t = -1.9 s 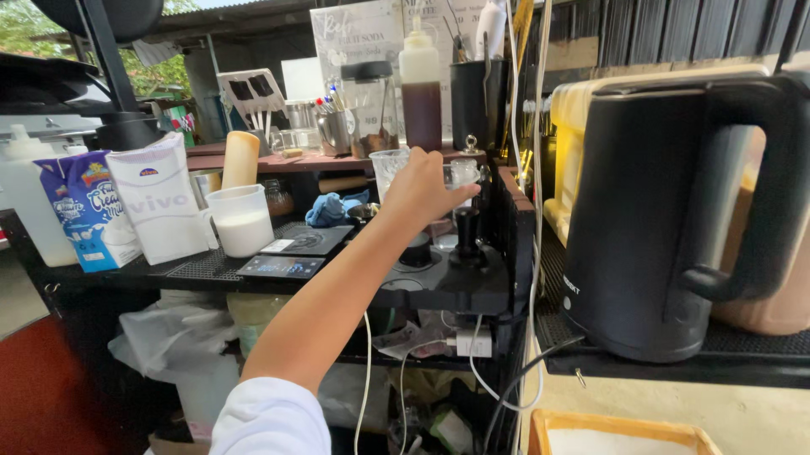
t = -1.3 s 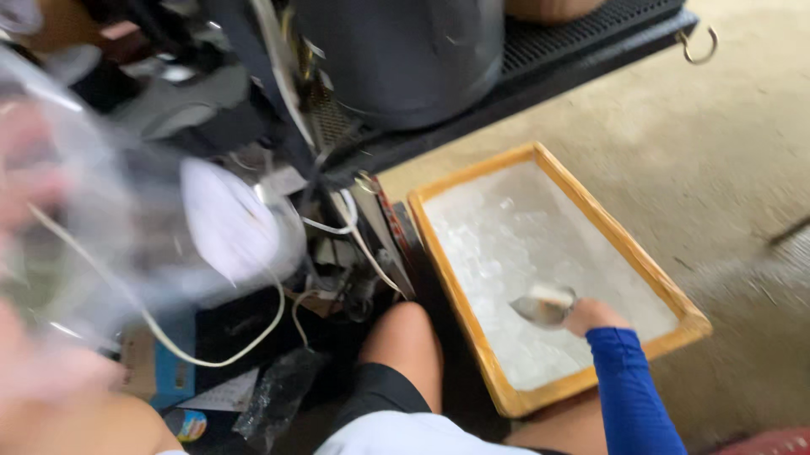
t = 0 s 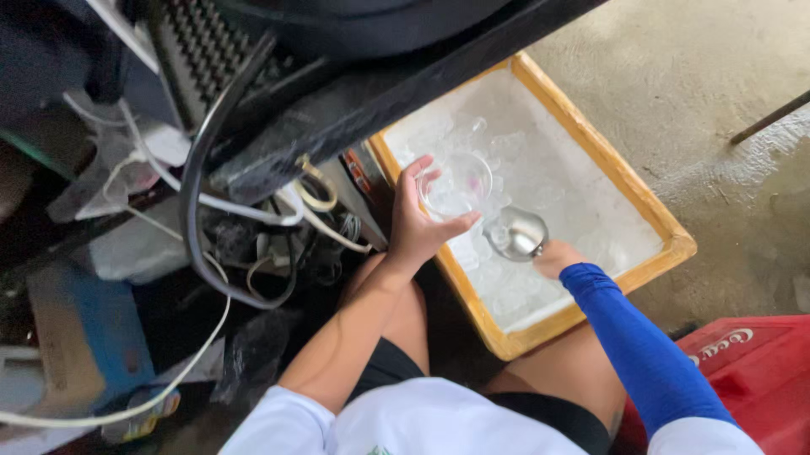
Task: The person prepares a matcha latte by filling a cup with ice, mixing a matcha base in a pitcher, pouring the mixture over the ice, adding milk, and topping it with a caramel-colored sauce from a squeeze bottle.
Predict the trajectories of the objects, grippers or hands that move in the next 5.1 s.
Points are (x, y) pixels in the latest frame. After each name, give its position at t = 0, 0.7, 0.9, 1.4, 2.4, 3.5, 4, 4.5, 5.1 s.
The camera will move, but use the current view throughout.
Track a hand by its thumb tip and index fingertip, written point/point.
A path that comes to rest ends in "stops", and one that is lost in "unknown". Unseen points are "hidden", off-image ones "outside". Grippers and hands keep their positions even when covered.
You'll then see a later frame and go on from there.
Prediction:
clear plastic cup with round sticker: (456, 186) (443, 167) (440, 169) (454, 175) (514, 195) (510, 186) (508, 179) (511, 182) (523, 234)
metal ice scoop: (516, 234) (496, 213) (492, 197) (528, 184) (585, 228) (599, 223) (545, 196) (514, 223) hidden
left hand: (472, 217)/(430, 159) (465, 195)/(415, 151) (463, 189)/(419, 151) (473, 188)/(457, 155) (513, 224)/(522, 165) (519, 218)/(507, 159) (514, 202)/(498, 144) (523, 207)/(502, 148) (525, 275)/(524, 199)
right hand: (532, 254)/(531, 250) (506, 230)/(514, 240) (499, 214)/(506, 220) (545, 219)/(551, 224) (627, 265)/(637, 262) (645, 262)/(648, 254) (543, 222)/(545, 214) outside/(766, 317) (771, 281)/(745, 271)

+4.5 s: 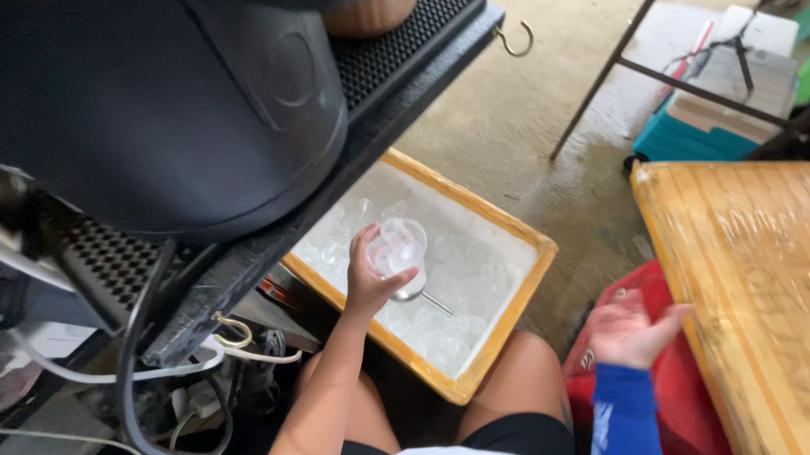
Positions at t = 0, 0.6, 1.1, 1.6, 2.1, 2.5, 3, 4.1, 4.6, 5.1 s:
clear plastic cup with round sticker: (396, 250) (415, 294) (401, 375) (413, 392) (419, 366) (467, 385) outside outside stops
yellow taped ice box lid: (737, 291) (652, 213) (502, 240) (486, 285) (487, 279) (532, 278) stops
left hand: (413, 270)/(379, 224) (429, 333)/(403, 264) (404, 434)/(394, 338) (413, 447)/(402, 353) (426, 421)/(412, 331) (476, 448)/(464, 332) unknown
right hand: (695, 308)/(639, 296) (629, 266)/(611, 264) (578, 208)/(563, 222) (493, 198)/(504, 188) (406, 269)/(404, 257) (425, 239)/(423, 239) (458, 404)/(463, 391) outside unknown

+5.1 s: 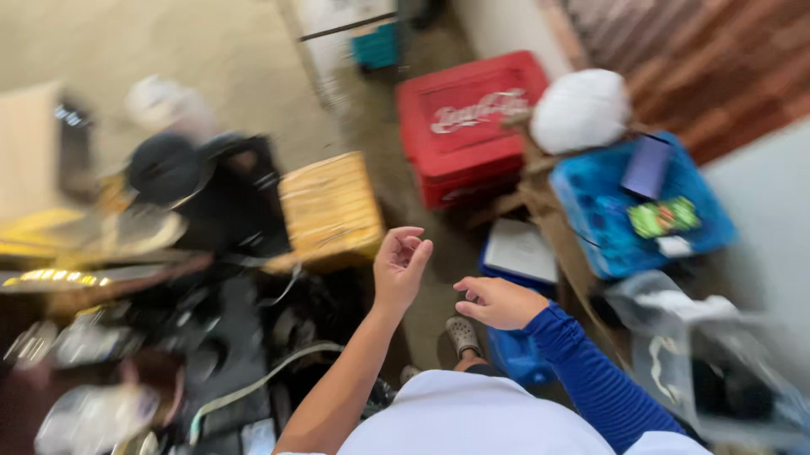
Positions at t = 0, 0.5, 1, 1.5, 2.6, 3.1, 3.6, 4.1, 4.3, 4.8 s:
left hand: (426, 243)/(419, 232) (603, 333)/(598, 322) outside outside (282, 315)/(317, 294) outside/(194, 439) (219, 429)/(209, 441) outside outside outside
right hand: (460, 308)/(460, 290) (597, 388)/(595, 377) outside outside (321, 339)/(275, 310) (139, 303)/(110, 279) (103, 326)/(8, 287) (226, 425)/(229, 424) outside outside

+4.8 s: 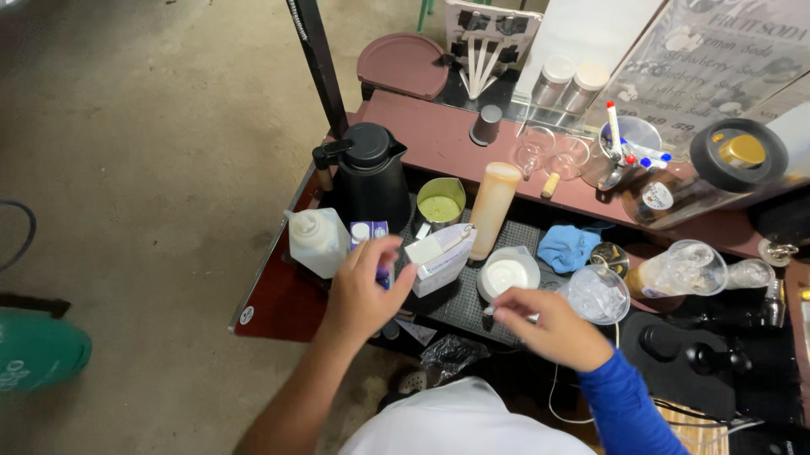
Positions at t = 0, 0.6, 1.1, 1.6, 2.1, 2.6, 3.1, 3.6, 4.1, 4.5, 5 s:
clear plastic cup with round sticker: (595, 294) (595, 294) (595, 294) (595, 294) (595, 294) (577, 307) (587, 306) (572, 340) (543, 338) (614, 416) outside
steel pitcher of matcha: (439, 206) (449, 208) (452, 167) (620, 194) outside (775, 377) (808, 380) (725, 354) (609, 280) (590, 246) (590, 246)
left hand: (412, 269)/(396, 246) (462, 234)/(437, 191) (470, 180)/(439, 127) (707, 143)/(636, 118) (707, 348)/(668, 327) (601, 362)/(548, 300) (631, 334)/(581, 272) (608, 375)/(578, 311) (554, 378)/(572, 304) (602, 449)/(663, 402) outside
right hand: (500, 314)/(497, 306) (548, 250)/(549, 247) (545, 262)/(545, 252) (660, 203)/(638, 200) outside (809, 427)/(800, 418) outside (742, 391)/(736, 380) (616, 310)/(609, 322) (672, 435)/(680, 422) outside

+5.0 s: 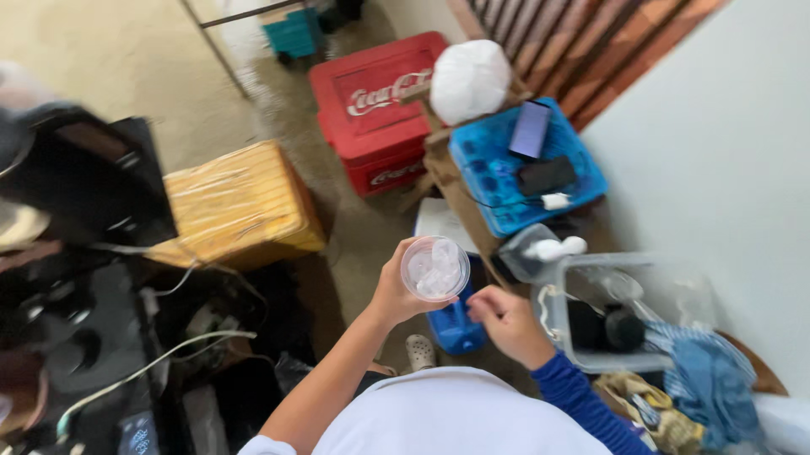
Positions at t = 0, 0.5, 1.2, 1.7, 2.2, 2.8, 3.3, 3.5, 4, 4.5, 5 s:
clear plastic cup with round sticker: (435, 268) (517, 261) (512, 259) (516, 261) (521, 257) (244, 408) outside outside (103, 454) outside outside
left hand: (452, 299)/(430, 242) (534, 282)/(512, 238) (532, 276)/(510, 238) (535, 277)/(513, 238) (537, 283)/(515, 239) (261, 425)/(179, 445) outside outside outside outside outside
right hand: (478, 297)/(474, 298) (555, 217)/(547, 223) (554, 220)/(542, 225) (559, 219)/(555, 219) (579, 210)/(581, 206) (185, 294)/(180, 296) (33, 453)/(54, 454) outside/(15, 420) outside outside outside

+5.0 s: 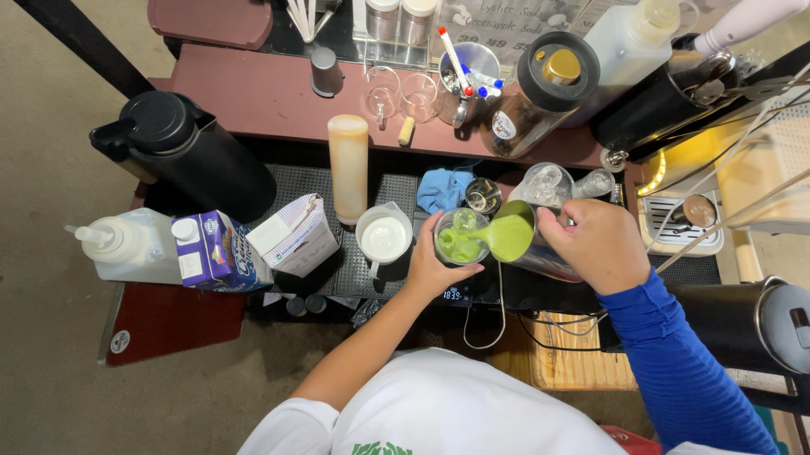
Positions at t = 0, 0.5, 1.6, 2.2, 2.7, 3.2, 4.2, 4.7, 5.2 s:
steel pitcher of matcha: (528, 239) (519, 222) (524, 242) (531, 250) (510, 225) (500, 217) (516, 228) (517, 225) (509, 219)
left hand: (480, 269)/(438, 212) (471, 266)/(431, 209) (473, 252)/(447, 211) (475, 252)/(446, 208) (472, 258)/(449, 207) (469, 259)/(451, 209) (475, 254)/(451, 215) (477, 268)/(445, 205) (477, 268)/(447, 207)
right hand: (541, 216)/(563, 229) (539, 203)/(567, 219) (579, 241)/(585, 271) (586, 257)/(587, 279) (542, 220)/(565, 237) (523, 212)/(546, 226) (581, 222)/(587, 248) (553, 222)/(574, 239) (534, 219)/(555, 230)

